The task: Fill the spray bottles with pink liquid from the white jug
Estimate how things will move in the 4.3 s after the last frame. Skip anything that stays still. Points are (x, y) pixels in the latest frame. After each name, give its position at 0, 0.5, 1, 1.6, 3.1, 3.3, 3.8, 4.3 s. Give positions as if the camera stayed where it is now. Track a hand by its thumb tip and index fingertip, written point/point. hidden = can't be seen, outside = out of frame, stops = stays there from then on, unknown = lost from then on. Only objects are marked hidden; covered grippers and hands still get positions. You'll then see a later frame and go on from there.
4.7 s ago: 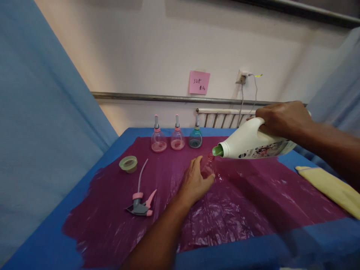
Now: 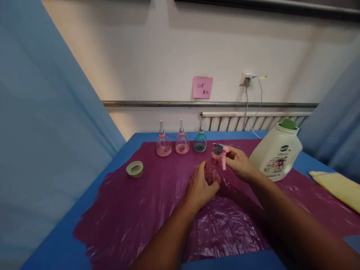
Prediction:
pink and grey trigger spray head: (219, 152) (219, 158) (214, 157) (213, 155) (212, 151) stops
right hand: (213, 159)/(217, 157) (213, 165)/(210, 158) (212, 161)/(212, 158) (218, 158)/(217, 143) (214, 159)/(215, 151) (211, 160)/(214, 151) (217, 157)/(209, 153) (210, 161)/(215, 158)

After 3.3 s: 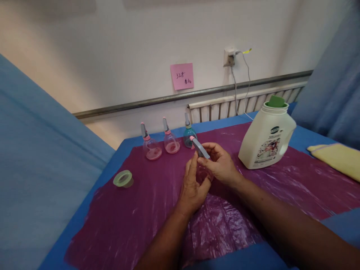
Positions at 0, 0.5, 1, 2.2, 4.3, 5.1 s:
left hand: (209, 174)/(197, 152) (208, 176)/(197, 152) (209, 175)/(197, 151) (209, 173)/(193, 151) outside/(90, 246) (195, 175)/(180, 148)
right hand: (196, 159)/(201, 147) (203, 155)/(195, 151) (196, 161)/(203, 155) (204, 156)/(200, 152) (222, 177)/(217, 161) (206, 168)/(207, 141)

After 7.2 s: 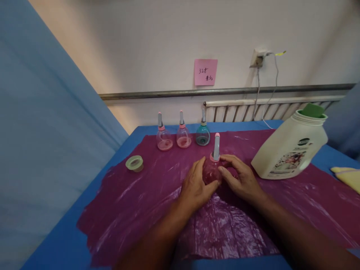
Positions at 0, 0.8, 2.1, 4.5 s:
pink and grey trigger spray head: (216, 147) (219, 151) (219, 157) (147, 207)
right hand: (220, 168)/(217, 158) (214, 163)/(218, 157) (213, 164)/(213, 136) (242, 166)/(235, 153)

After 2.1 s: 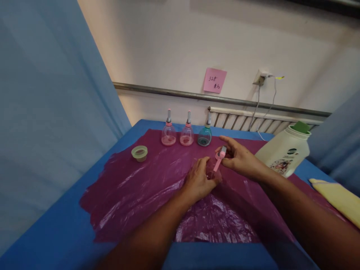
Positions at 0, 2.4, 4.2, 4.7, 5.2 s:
white detergent jug: (285, 152) (285, 152) (267, 157) (260, 157) (259, 156)
clear pink spray bottle: (213, 172) (216, 167) (219, 167) (220, 170) (217, 166)
pink and grey trigger spray head: (221, 155) (155, 193) stops
left hand: (217, 178)/(212, 161) (216, 173)/(208, 154) (214, 177)/(206, 157) (218, 180)/(210, 159) (212, 173)/(203, 154)
right hand: (216, 160)/(217, 137) (244, 162)/(239, 151) (284, 150)/(283, 152) (278, 149)/(278, 148) (274, 144)/(271, 145)

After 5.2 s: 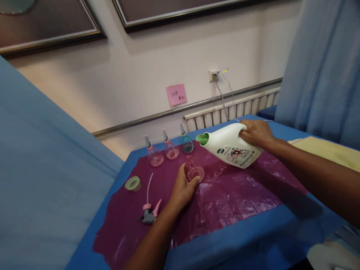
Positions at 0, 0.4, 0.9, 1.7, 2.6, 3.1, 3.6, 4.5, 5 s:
white detergent jug: (232, 146) (234, 146) (230, 150) (225, 152) (224, 152) stops
clear pink spray bottle: (195, 172) (188, 168) (181, 166) (175, 169) (175, 166) (175, 166) (175, 164) stops
left hand: (198, 177)/(187, 163) (190, 170)/(180, 160) (185, 172)/(174, 156) (175, 177)/(174, 156) (172, 178)/(175, 154) (171, 178)/(176, 155) (170, 176)/(177, 156) (169, 176)/(178, 156) (167, 174)/(178, 157)
right hand: (239, 130)/(240, 132) (241, 131)/(241, 131) (237, 133)/(238, 133) (230, 136)/(232, 136) (227, 137)/(229, 136) (226, 138)/(228, 136) (226, 138)/(227, 137) stops

